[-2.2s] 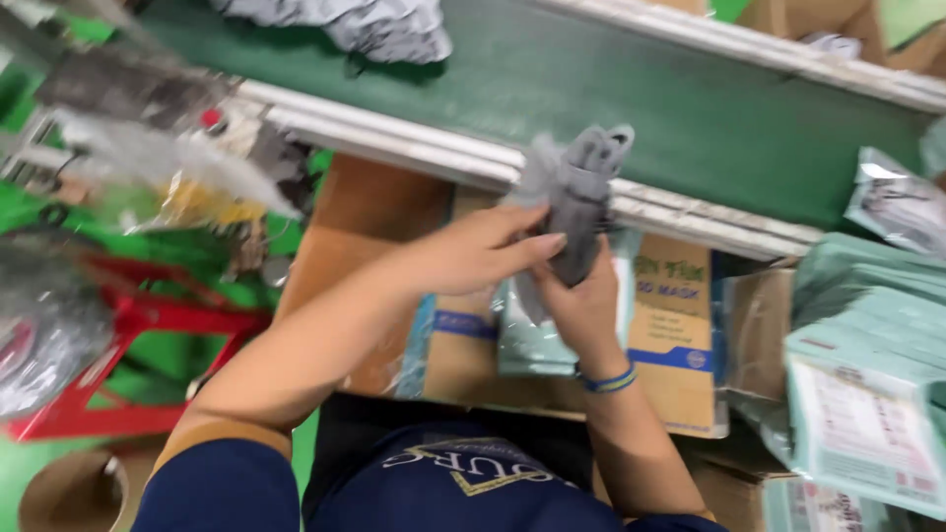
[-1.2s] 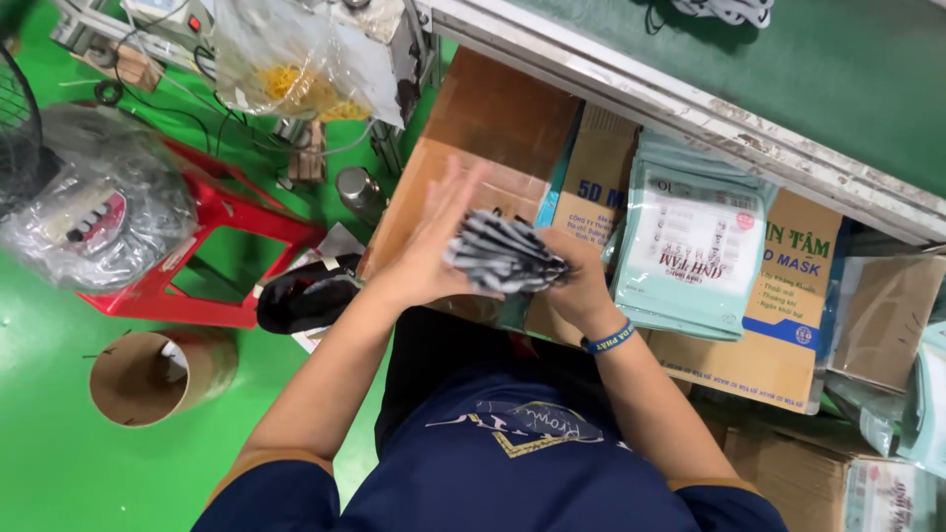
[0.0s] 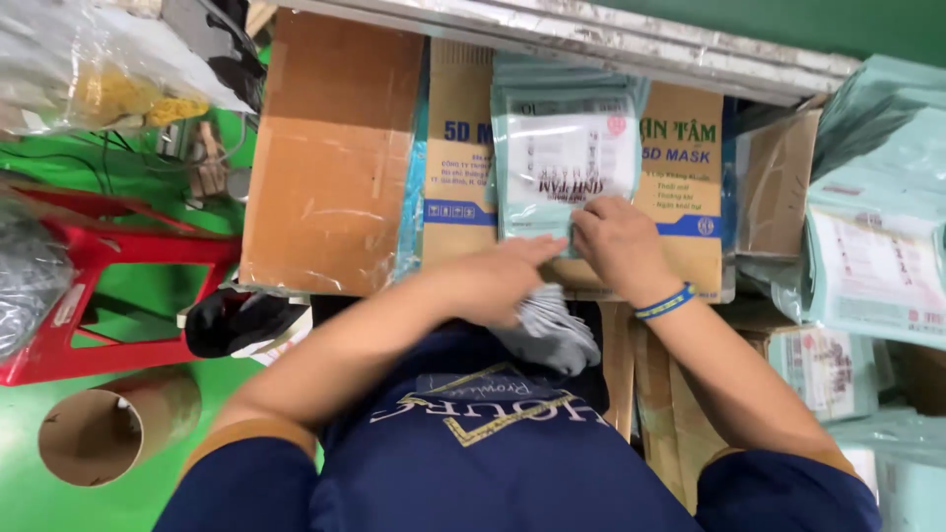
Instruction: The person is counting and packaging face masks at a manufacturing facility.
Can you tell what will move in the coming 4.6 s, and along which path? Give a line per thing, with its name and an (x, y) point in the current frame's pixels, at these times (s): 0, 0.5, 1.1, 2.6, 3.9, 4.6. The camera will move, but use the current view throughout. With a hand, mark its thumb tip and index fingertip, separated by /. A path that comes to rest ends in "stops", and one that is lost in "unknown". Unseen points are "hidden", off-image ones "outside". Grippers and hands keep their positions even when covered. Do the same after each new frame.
stack of grey face masks: (547, 328) (555, 321) (537, 218) (559, 304) outside outside
stack of grey face masks: outside outside outside outside (409, 173) (362, 240)
mint green printed mask pouch: (566, 166) (565, 173) (599, 217) (557, 292) outside outside
left hand: (507, 312)/(532, 298) (538, 303)/(545, 283) (501, 209)/(522, 180) (563, 249)/(557, 235) (412, 226)/(409, 140) (386, 267)/(353, 193)
right hand: (580, 234)/(577, 217) (585, 222)/(586, 214) (603, 191)/(580, 173) (645, 252)/(636, 233) (448, 219)/(455, 170) (392, 274)/(393, 182)

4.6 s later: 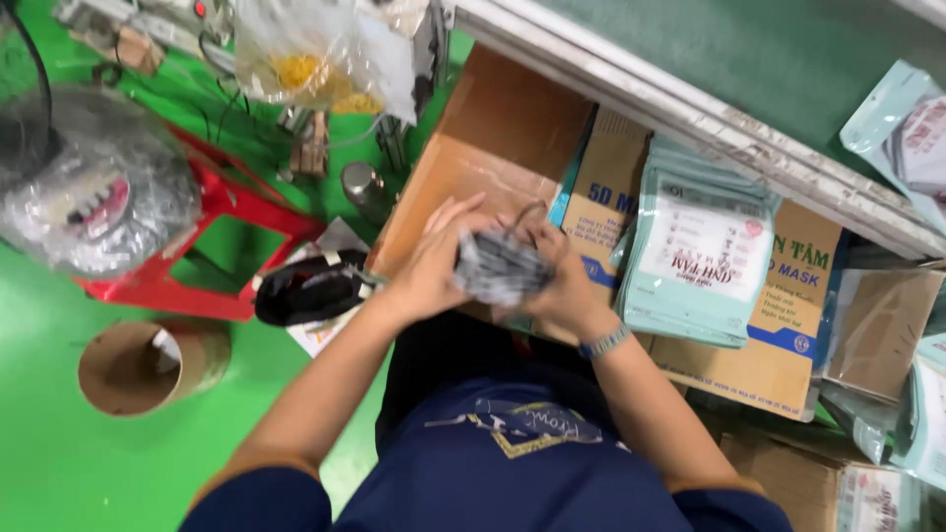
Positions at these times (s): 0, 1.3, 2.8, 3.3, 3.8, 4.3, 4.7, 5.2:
stack of grey face masks: (503, 266) (612, 293) (706, 284) (679, 354) (669, 376) outside stops
stack of grey face masks: hidden hidden (737, 42) (739, 15) outside outside outside (650, 199)
mint green printed mask pouch: (699, 259) (689, 255) (689, 273) (656, 341) (629, 366) outside stops
left hand: (493, 293)/(490, 220) (546, 304)/(567, 285) (624, 290)/(639, 281) (612, 341)/(606, 325) (600, 340)/(605, 323) (638, 5)/outside outside (613, 206)/(619, 143)
right hand: (498, 302)/(525, 219) (696, 319)/(695, 300) (618, 325)/(632, 273) (667, 348)/(654, 326) (655, 345)/(648, 330) outside (786, 230)/(802, 202) (631, 242)/(639, 202)

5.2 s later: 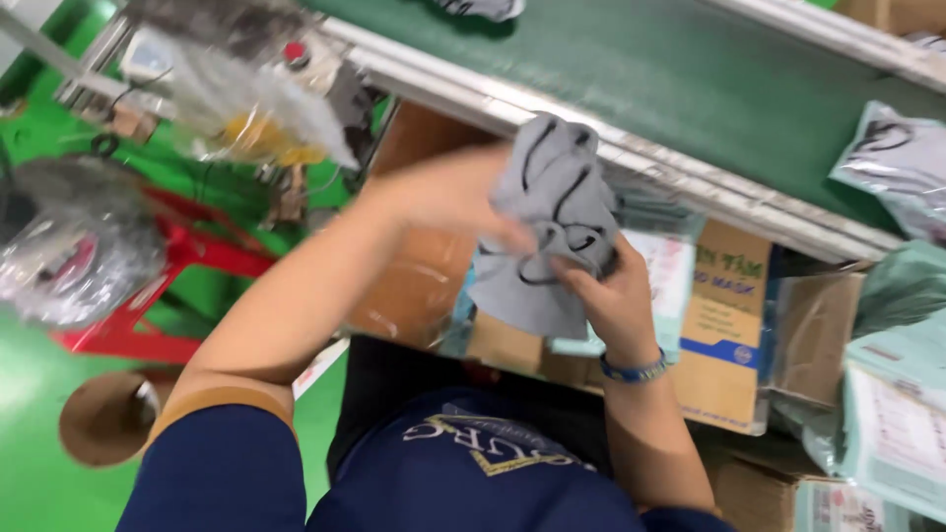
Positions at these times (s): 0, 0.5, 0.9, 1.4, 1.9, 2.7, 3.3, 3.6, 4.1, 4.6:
stack of grey face masks: (547, 225) (443, 259) (448, 279) (420, 252) (418, 245) (472, 249) (570, 397) (539, 376) (535, 369) (583, 261)
mint green printed mask pouch: (647, 288) (647, 288) (647, 288) (647, 288) (647, 288) (647, 288) (608, 265) (610, 268) (615, 274) (656, 278)
left hand: (527, 231)/(535, 173) (438, 304)/(445, 221) (447, 295)/(446, 247) (430, 273)/(434, 237) (423, 278)/(424, 243) (406, 330)/(435, 217) (546, 393)/(565, 371) (529, 359)/(540, 345) (527, 345)/(539, 331) (579, 268)/(579, 256)
right hand: (560, 265)/(567, 227) (462, 288)/(479, 258) (470, 295)/(478, 266) (486, 298)/(495, 267) (459, 319)/(479, 201) (467, 303)/(469, 275) (619, 332)/(617, 315) (602, 320)/(608, 320) (620, 273)/(606, 255) (576, 285)/(587, 243)

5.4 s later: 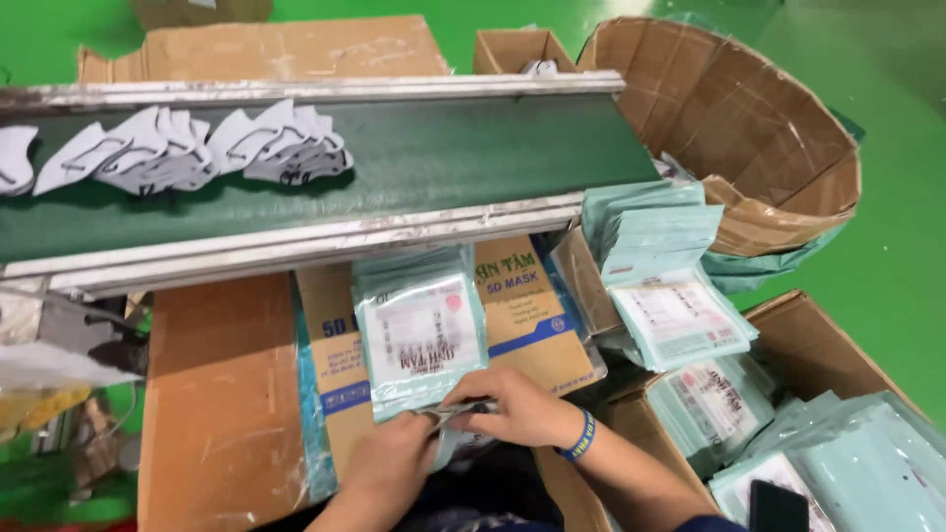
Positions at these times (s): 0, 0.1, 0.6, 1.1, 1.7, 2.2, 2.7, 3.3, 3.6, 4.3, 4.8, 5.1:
stack of grey face masks: (461, 429) (466, 452) (484, 388) (571, 127) stops
stack of grey face masks: (284, 145) (284, 145) (284, 145) (255, 127) (320, 294) (203, 413) (258, 438) (238, 403) (231, 439) (451, 456) (349, 399) (353, 350)
mint green printed mask pouch: (458, 424) (464, 435) (472, 383) (464, 175) stops
mint green printed mask pouch: (423, 335) (423, 335) (423, 335) (423, 335) (423, 335) (423, 335) (423, 335) (423, 335) (394, 323) (397, 317) (395, 370) (376, 342)
left hand: (444, 444)/(441, 431) (422, 431)/(413, 400) (446, 345)/(433, 328) (260, 172)/(269, 113) (292, 309)/(251, 232) (259, 443)/(224, 386) (271, 441)/(239, 401) (265, 486)/(225, 399) (245, 449)/(254, 428) (436, 444)/(429, 429) (342, 403)/(353, 372) (338, 378)/(342, 347)
right hand: (459, 432)/(447, 414) (459, 416)/(451, 409) (537, 319)/(512, 308) (587, 225)/(599, 198) (353, 309)/(350, 282) (257, 431)/(245, 377) (314, 418)/(280, 388) (290, 433)/(261, 413) (413, 367)/(404, 356) (433, 356)/(424, 346) (419, 343)/(398, 337) (368, 368)/(354, 327)

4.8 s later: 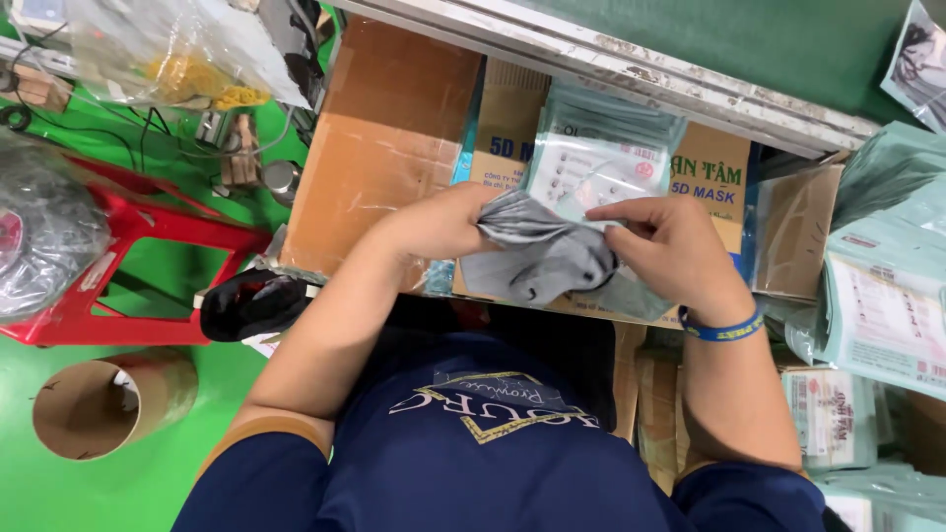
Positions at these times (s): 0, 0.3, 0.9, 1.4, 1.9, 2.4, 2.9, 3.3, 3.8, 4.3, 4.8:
stack of grey face masks: (540, 251) (560, 205) (592, 297) (560, 338) (656, 267) outside (908, 55) stops
stack of grey face masks: outside outside outside outside outside outside outside (475, 109) (372, 193) (392, 200) (452, 161)
mint green printed mask pouch: (613, 251) (636, 215) (608, 292) (614, 326) (686, 246) (910, 59) stops
left hand: (515, 249)/(536, 226) (512, 223)/(528, 195) (555, 335)/(580, 318) (561, 305)/(565, 265) (598, 207)/(591, 180) outside (619, 37)/outside (469, 193)/(493, 126) (404, 243)/(391, 153) (409, 231)/(400, 175) (406, 260)/(402, 143)
right hand: (615, 235)/(595, 217) (557, 231)/(571, 184) (551, 316)/(564, 260) (596, 314)/(588, 302) (792, 222)/(774, 225) (884, 221)/(922, 200) (583, 116)/(666, 31) (498, 162)/(511, 103) (413, 241)/(413, 172) (436, 239)/(435, 182) (451, 228)/(445, 199)

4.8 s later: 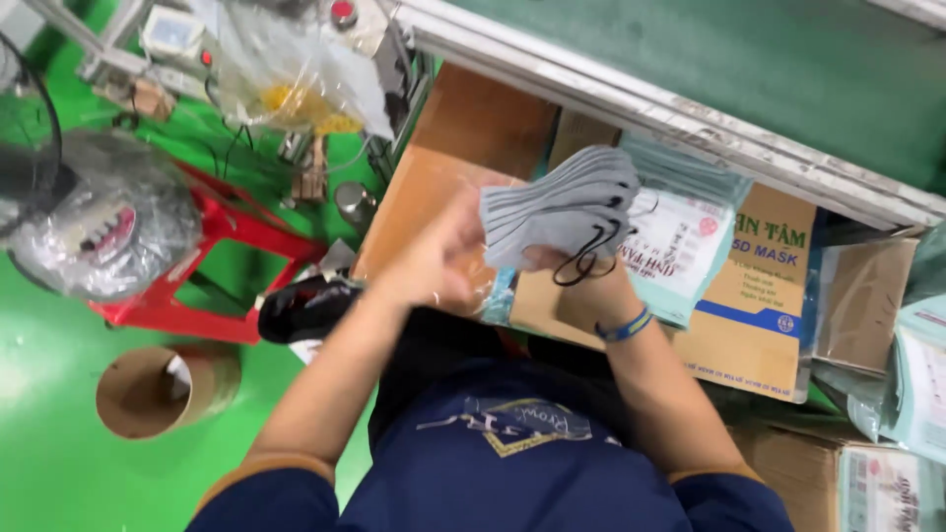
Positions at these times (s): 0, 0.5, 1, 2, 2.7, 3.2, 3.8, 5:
stack of grey face masks: (562, 211) (492, 244) (585, 358) (588, 252) (612, 221) (615, 354) (602, 359) (709, 305)
mint green printed mask pouch: (668, 248) (648, 230) (643, 225) (669, 232) (639, 228) (615, 342) (613, 341) (757, 278)
left hand: (492, 290)/(499, 183) (476, 262)/(487, 230) (565, 340)/(572, 326) (590, 260)/(582, 235) (578, 248)/(594, 226) (597, 356)/(603, 345) (596, 323)/(589, 305) (707, 280)/(708, 262)
right hand: (526, 261)/(523, 234) (643, 292)/(639, 272) (623, 269)/(622, 251) (607, 265)/(615, 226) (578, 284)/(596, 234) (608, 343)/(610, 317) (655, 329)/(648, 322) (747, 288)/(741, 277)

